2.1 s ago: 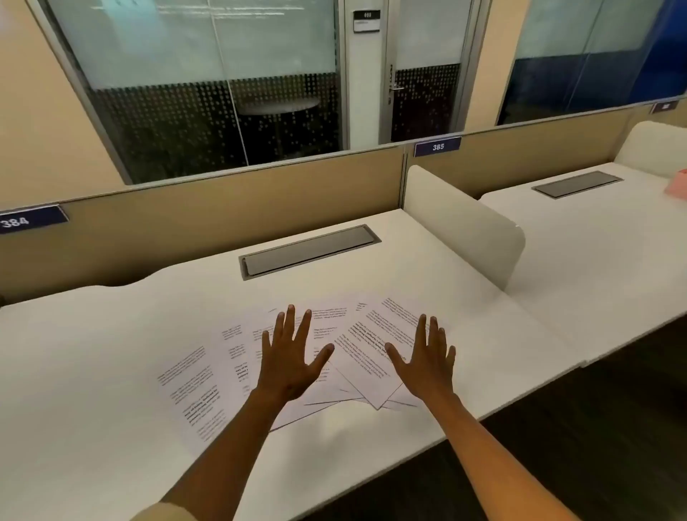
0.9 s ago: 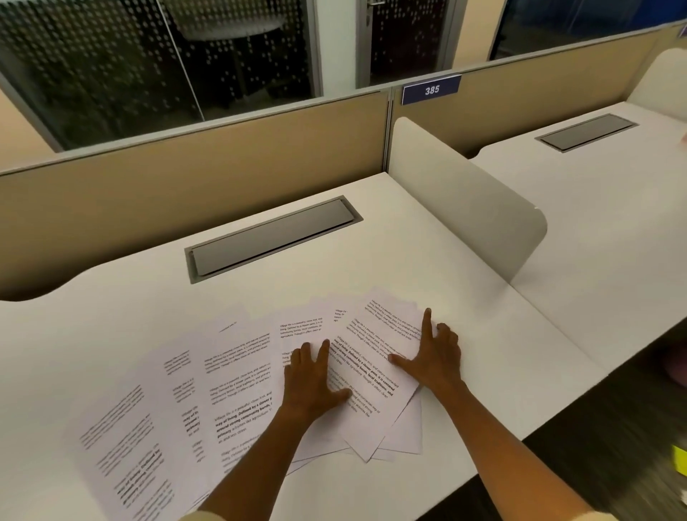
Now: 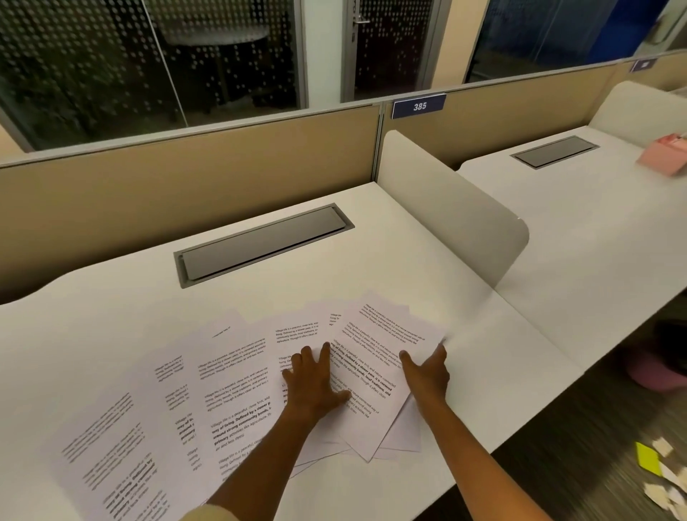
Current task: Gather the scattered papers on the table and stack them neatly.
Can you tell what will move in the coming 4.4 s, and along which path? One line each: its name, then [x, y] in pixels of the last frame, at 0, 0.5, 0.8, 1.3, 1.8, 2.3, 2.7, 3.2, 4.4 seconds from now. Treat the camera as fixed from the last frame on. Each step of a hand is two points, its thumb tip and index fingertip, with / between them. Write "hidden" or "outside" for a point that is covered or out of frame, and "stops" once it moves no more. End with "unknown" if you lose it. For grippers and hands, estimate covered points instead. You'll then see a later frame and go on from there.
printed white paper sheets: [360, 376] [362, 378] [360, 373] [356, 368] [344, 371] [332, 373] [330, 371] [321, 361] [324, 376]
left hand: [353, 390]/[325, 342] [352, 394]/[322, 344] [352, 396]/[322, 344] [325, 360]/[297, 334] [263, 353]/[257, 353] [274, 349]/[265, 349] [266, 346]/[264, 348] [272, 342]/[273, 346] [264, 336]/[272, 348]
right hand: [401, 355]/[436, 346] [387, 349]/[430, 341] [384, 343]/[424, 341] [382, 356]/[390, 347] [382, 357]/[388, 349] [351, 353]/[378, 341] [345, 353]/[357, 344] [347, 360]/[350, 348] [350, 354]/[355, 354]

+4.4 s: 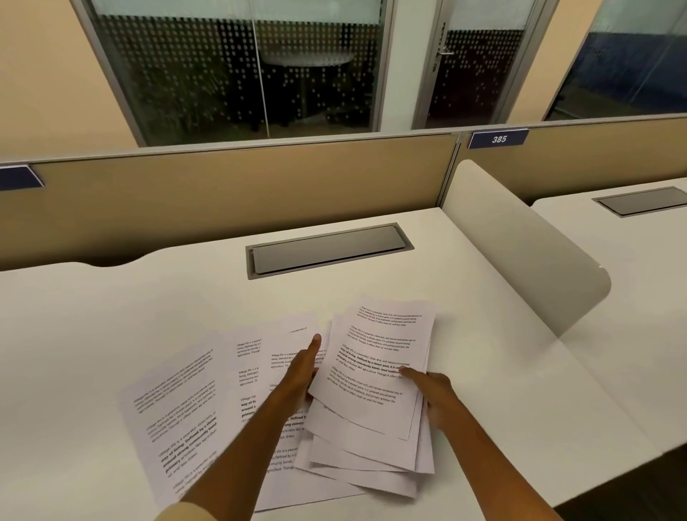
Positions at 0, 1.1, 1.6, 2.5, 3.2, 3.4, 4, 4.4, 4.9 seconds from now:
printed white paper sheets: [367, 389] [326, 393] [313, 395] [277, 407] [274, 406] [278, 404] [291, 405] [288, 412] [285, 410]
left hand: [319, 337]/[323, 350] [297, 377]/[283, 379] [279, 386]/[270, 372] [203, 417]/[170, 424] [212, 391]/[188, 396] [222, 382]/[202, 388] [237, 380]/[225, 390] [235, 377]/[223, 391] [242, 379]/[232, 393]
right hand: [397, 372]/[401, 374] [350, 379]/[361, 368] [343, 375]/[353, 370] [313, 378]/[314, 371] [302, 381]/[314, 369] [308, 378]/[314, 368] [324, 376]/[340, 366] [324, 376]/[338, 389] [315, 386]/[321, 387]

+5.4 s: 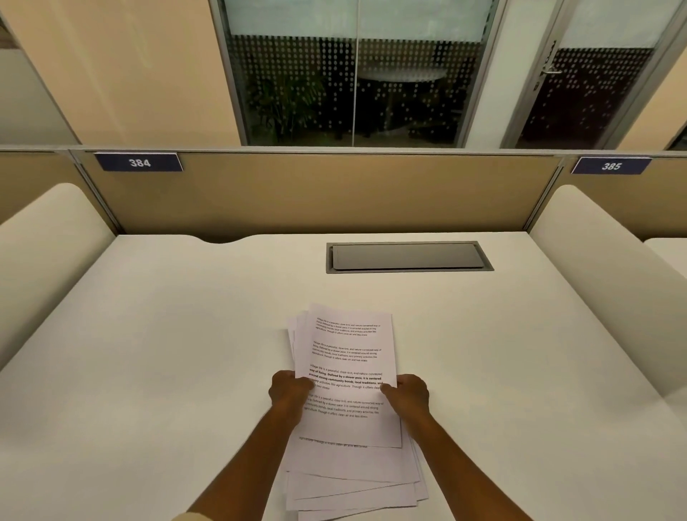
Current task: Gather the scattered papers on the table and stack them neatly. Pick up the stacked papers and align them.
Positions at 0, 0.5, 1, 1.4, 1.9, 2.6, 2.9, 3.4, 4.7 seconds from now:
printed white paper sheets: [349, 403] [354, 376] [362, 324] [364, 279] [364, 285] [364, 308] [363, 310] stops
left hand: [313, 387]/[308, 383] [319, 363]/[317, 357] [323, 321]/[318, 318] [323, 287]/[318, 281] [322, 297]/[319, 282] [333, 292]/[322, 285] [335, 293]/[326, 284] [320, 248]/[325, 272] [316, 245]/[327, 271]
right hand: [382, 386]/[383, 390] [383, 366]/[413, 357] [402, 323]/[405, 317] [403, 285]/[407, 275] [404, 297]/[409, 286] [403, 299]/[412, 292] [398, 305]/[410, 289] [428, 261]/[415, 273] [427, 257]/[415, 276]

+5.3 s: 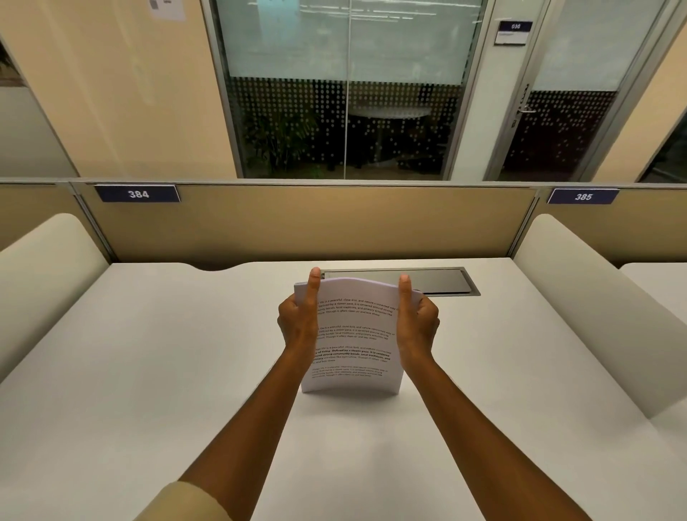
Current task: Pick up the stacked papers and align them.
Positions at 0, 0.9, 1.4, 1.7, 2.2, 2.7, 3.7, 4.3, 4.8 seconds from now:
printed white paper sheets: [355, 335] [356, 335] [353, 330] [354, 340] [356, 339] [360, 318] [359, 320] [350, 342] [344, 360]
left hand: [313, 273]/[323, 299] [329, 333]/[326, 323] [325, 331]/[322, 325] [324, 344]/[319, 335] [325, 344]/[320, 330] [324, 320]/[325, 309] [319, 295]/[309, 292] [287, 342]/[292, 337] [283, 369]/[286, 361]
right hand: [408, 278]/[399, 304] [381, 342]/[393, 326] [379, 335]/[392, 317] [380, 351]/[391, 333] [380, 353]/[394, 335] [387, 323]/[398, 311] [407, 302]/[404, 300] [406, 332]/[404, 324] [400, 360]/[401, 347]

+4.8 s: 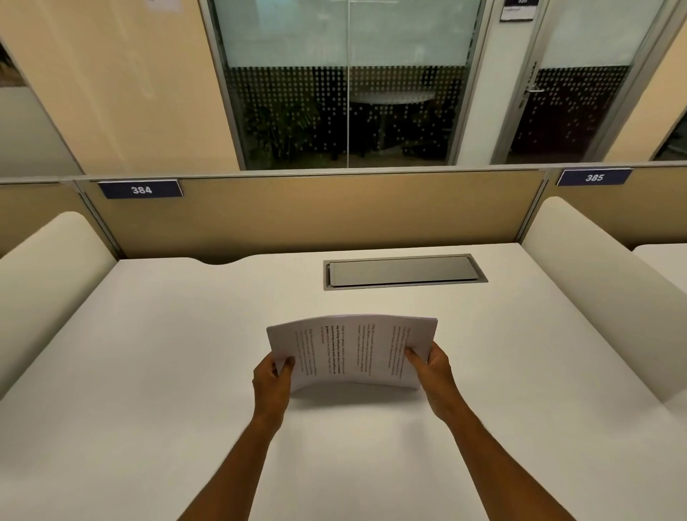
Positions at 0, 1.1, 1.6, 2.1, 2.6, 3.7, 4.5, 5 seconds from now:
printed white paper sheets: [351, 350] [351, 345] [350, 333] [352, 296] [366, 304] [351, 330] [356, 331] [355, 319]
left hand: [290, 360]/[293, 352] [289, 359]/[289, 347] [281, 329]/[288, 325] [309, 254]/[308, 261] [322, 259]/[300, 242] [314, 337]/[312, 320] [316, 348]/[317, 330] [310, 314]/[314, 308]
right hand: [406, 349]/[408, 335] [409, 352]/[411, 334] [407, 336]/[412, 325] [393, 303]/[395, 292] [404, 295]/[403, 289] [383, 335]/[390, 321] [387, 346]/[393, 330] [399, 315]/[417, 302]

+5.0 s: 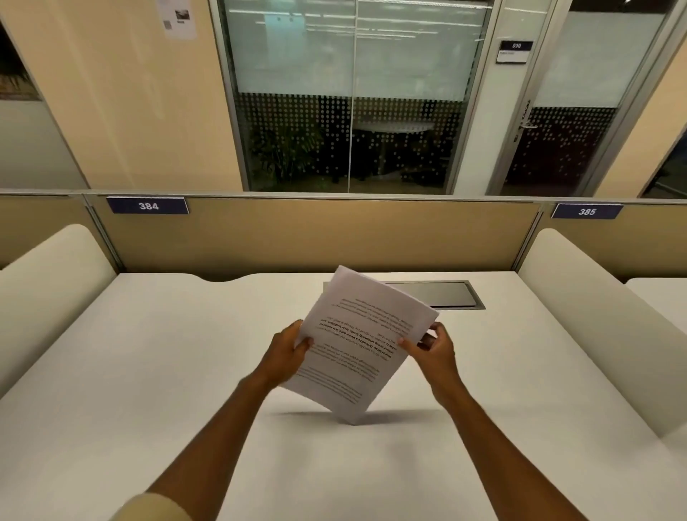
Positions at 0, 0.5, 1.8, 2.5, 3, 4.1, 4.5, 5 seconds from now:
printed white paper sheets: [355, 343] [343, 338] [351, 362] [350, 364] [351, 367] [350, 359] [362, 359] [357, 378]
left hand: [311, 336]/[315, 330] [325, 309]/[325, 314] [297, 366]/[296, 355] [295, 373]/[293, 359] [294, 357]/[297, 350] [308, 299]/[294, 299] [324, 367]/[325, 360] [326, 406]/[325, 396]
right hand: [399, 340]/[417, 328] [392, 332]/[392, 328] [400, 364]/[402, 355] [400, 370]/[404, 356] [401, 366]/[405, 357] [402, 370]/[399, 366] [404, 382]/[399, 376] [404, 398]/[398, 392]

